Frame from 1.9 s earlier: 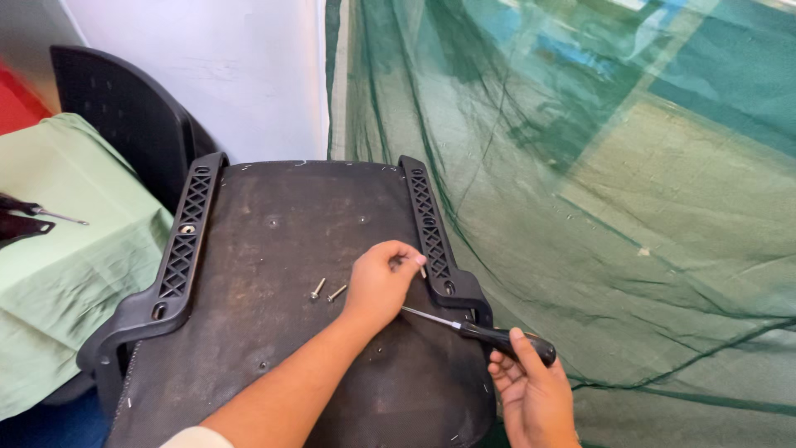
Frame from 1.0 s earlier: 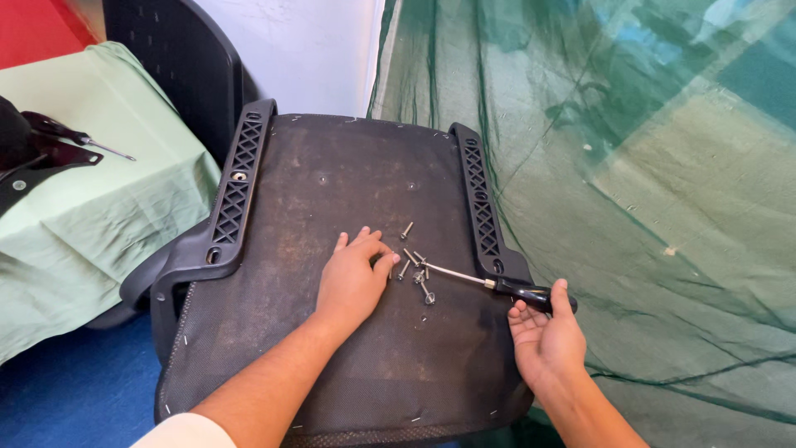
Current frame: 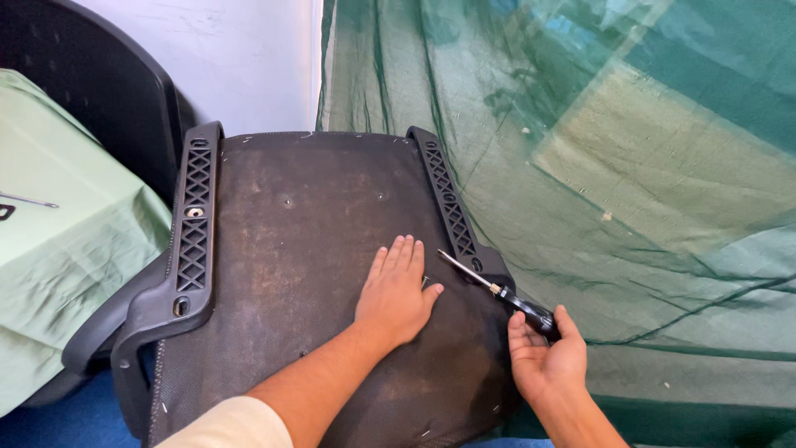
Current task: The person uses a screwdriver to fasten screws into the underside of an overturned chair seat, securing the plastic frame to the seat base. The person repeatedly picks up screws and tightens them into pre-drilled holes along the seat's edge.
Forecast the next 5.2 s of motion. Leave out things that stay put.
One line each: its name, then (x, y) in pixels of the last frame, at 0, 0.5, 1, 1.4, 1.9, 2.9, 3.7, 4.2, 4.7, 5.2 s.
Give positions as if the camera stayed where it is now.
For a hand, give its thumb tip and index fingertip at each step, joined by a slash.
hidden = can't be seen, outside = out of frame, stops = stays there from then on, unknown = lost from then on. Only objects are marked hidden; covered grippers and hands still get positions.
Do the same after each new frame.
black-handled screwdriver: (504, 295) (490, 287) (467, 294) (456, 293) (452, 294) (467, 303) (468, 295) stops
pile of metal screws: (424, 281) (419, 289) (427, 287) (425, 287) (424, 293) (433, 284) (440, 281) (445, 282) (449, 288) (449, 288)
left hand: (440, 284)/(416, 239) (413, 301)/(408, 250) (426, 295)/(419, 254) (424, 313)/(410, 266) (422, 332)/(398, 278) (441, 309)/(417, 249) (443, 306)/(418, 256) (452, 304)/(432, 253) (446, 321)/(418, 264) (441, 329)/(414, 275)
right hand: (561, 310)/(542, 315) (522, 314)/(529, 311) (468, 328)/(487, 316) (461, 330)/(473, 313) (463, 327)/(471, 310) (466, 340)/(486, 321) (467, 329)/(487, 314) (477, 332)/(485, 315) (474, 336)/(491, 313) (461, 334)/(492, 302)

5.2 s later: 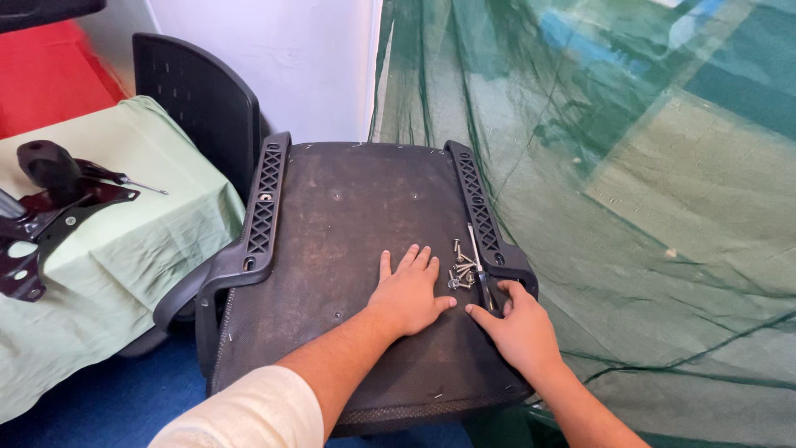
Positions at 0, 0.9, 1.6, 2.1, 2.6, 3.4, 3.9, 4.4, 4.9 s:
black-handled screwdriver: (483, 280) (485, 277) (502, 266) (508, 241) (508, 233) (516, 291) (499, 269) (503, 262) (517, 262)
left hand: (453, 304)/(432, 258) (397, 331)/(388, 295) (431, 291)/(428, 270) (466, 259)/(462, 260) (464, 264)/(463, 267) (455, 264)/(461, 247) (458, 267)/(458, 251) (458, 270)/(455, 258) (474, 271)/(476, 258)
right hand: (472, 312)/(504, 289) (471, 309)/(486, 285) (514, 288)/(525, 272) (533, 226)/(544, 215) (538, 185)/(539, 195) (491, 267)/(500, 258) (477, 257)/(480, 235) (480, 257)/(474, 237) (488, 261)/(486, 241)

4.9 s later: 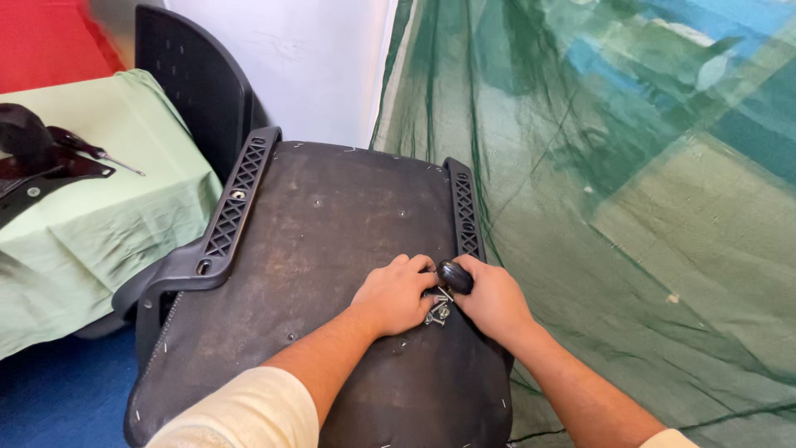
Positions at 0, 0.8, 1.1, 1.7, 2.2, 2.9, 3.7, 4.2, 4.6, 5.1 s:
black-handled screwdriver: (483, 296) (516, 303) (526, 303) (532, 317) (524, 318) (523, 312) (527, 245) (531, 237) (527, 244) (528, 245)
silver screw: hidden (470, 272) (481, 269) (486, 287) (477, 291) stops
left hand: (434, 302)/(439, 286) (467, 279)/(468, 272) (478, 273)/(479, 267) (470, 283)/(479, 276) (473, 288)/(476, 281) (468, 289)/(472, 284) stops
right hand: (452, 292)/(452, 269) (482, 270)/(481, 259) (484, 274)/(486, 270) (495, 282)/(496, 283) (486, 288)/(489, 291) (478, 291)/(494, 289) (540, 209)/(545, 202) (552, 208)/(572, 185) (548, 218)/(568, 196) (547, 221)/(568, 200)

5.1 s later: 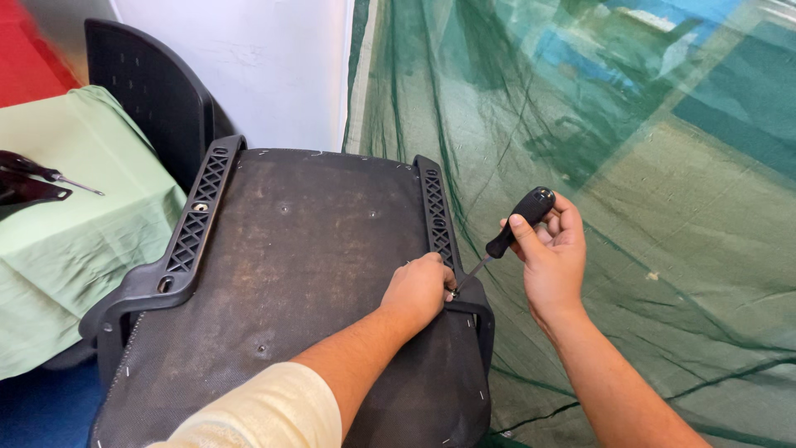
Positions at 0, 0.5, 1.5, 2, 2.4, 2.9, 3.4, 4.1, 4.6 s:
black-handled screwdriver: (501, 243) (499, 249) (494, 251) (488, 250) (489, 253) (491, 255) (489, 252) (491, 255) (496, 256)
left hand: (448, 295)/(449, 288) (448, 301)/(451, 288) (448, 302)/(452, 289) (446, 302)/(450, 288) (493, 294)/(478, 257) (506, 269)/(499, 248) (502, 275)/(500, 249) stops
right hand: (518, 217)/(538, 197) (509, 227)/(532, 191) (501, 221)/(512, 195) (491, 220)/(504, 196) (512, 224)/(510, 195) (494, 237)/(510, 207) (497, 237)/(504, 210) (495, 239)/(503, 209) (520, 240)/(524, 196)

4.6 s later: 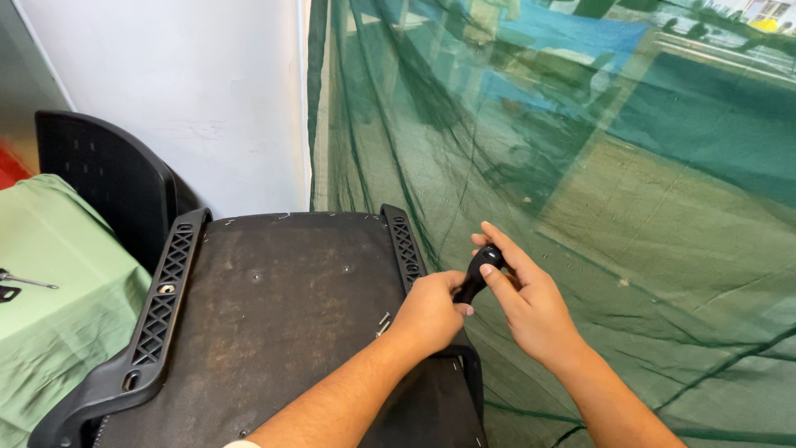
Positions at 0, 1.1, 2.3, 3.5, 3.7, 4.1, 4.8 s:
right hand: (487, 273)/(485, 229) (466, 276)/(470, 247) (482, 270)/(478, 232) (470, 273)/(467, 247) (463, 277)/(465, 251) (459, 275)/(466, 255) (453, 281)/(460, 246)

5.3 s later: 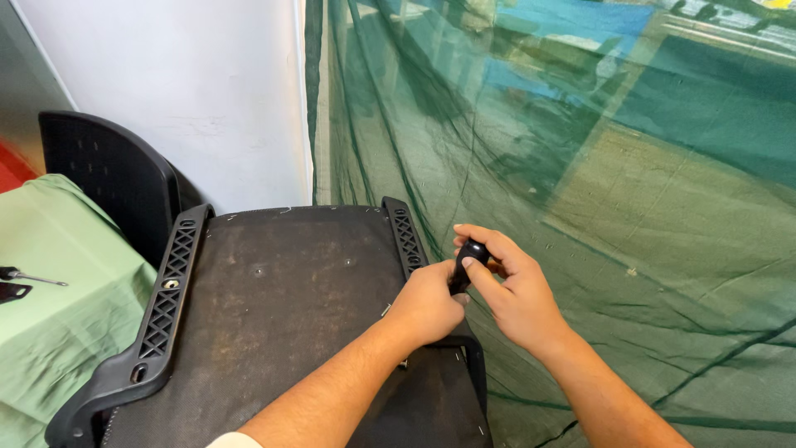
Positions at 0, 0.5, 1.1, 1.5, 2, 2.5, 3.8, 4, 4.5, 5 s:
left hand: (468, 297)/(470, 276) (475, 304)/(469, 280) (473, 304)/(459, 284) (466, 305)/(456, 282) (462, 303)/(459, 278) (466, 305)/(458, 287) (463, 301)/(469, 269) (466, 307)/(467, 276) (460, 306)/(452, 287) (466, 309)/(460, 283)
right hand: (469, 263)/(459, 233) (461, 269)/(465, 247) (456, 274)/(460, 244) (458, 266)/(459, 233) (450, 268)/(451, 238) (458, 264)/(463, 234) (461, 272)/(459, 227) (452, 275)/(461, 244) (461, 265)/(460, 225) (450, 269)/(460, 246)

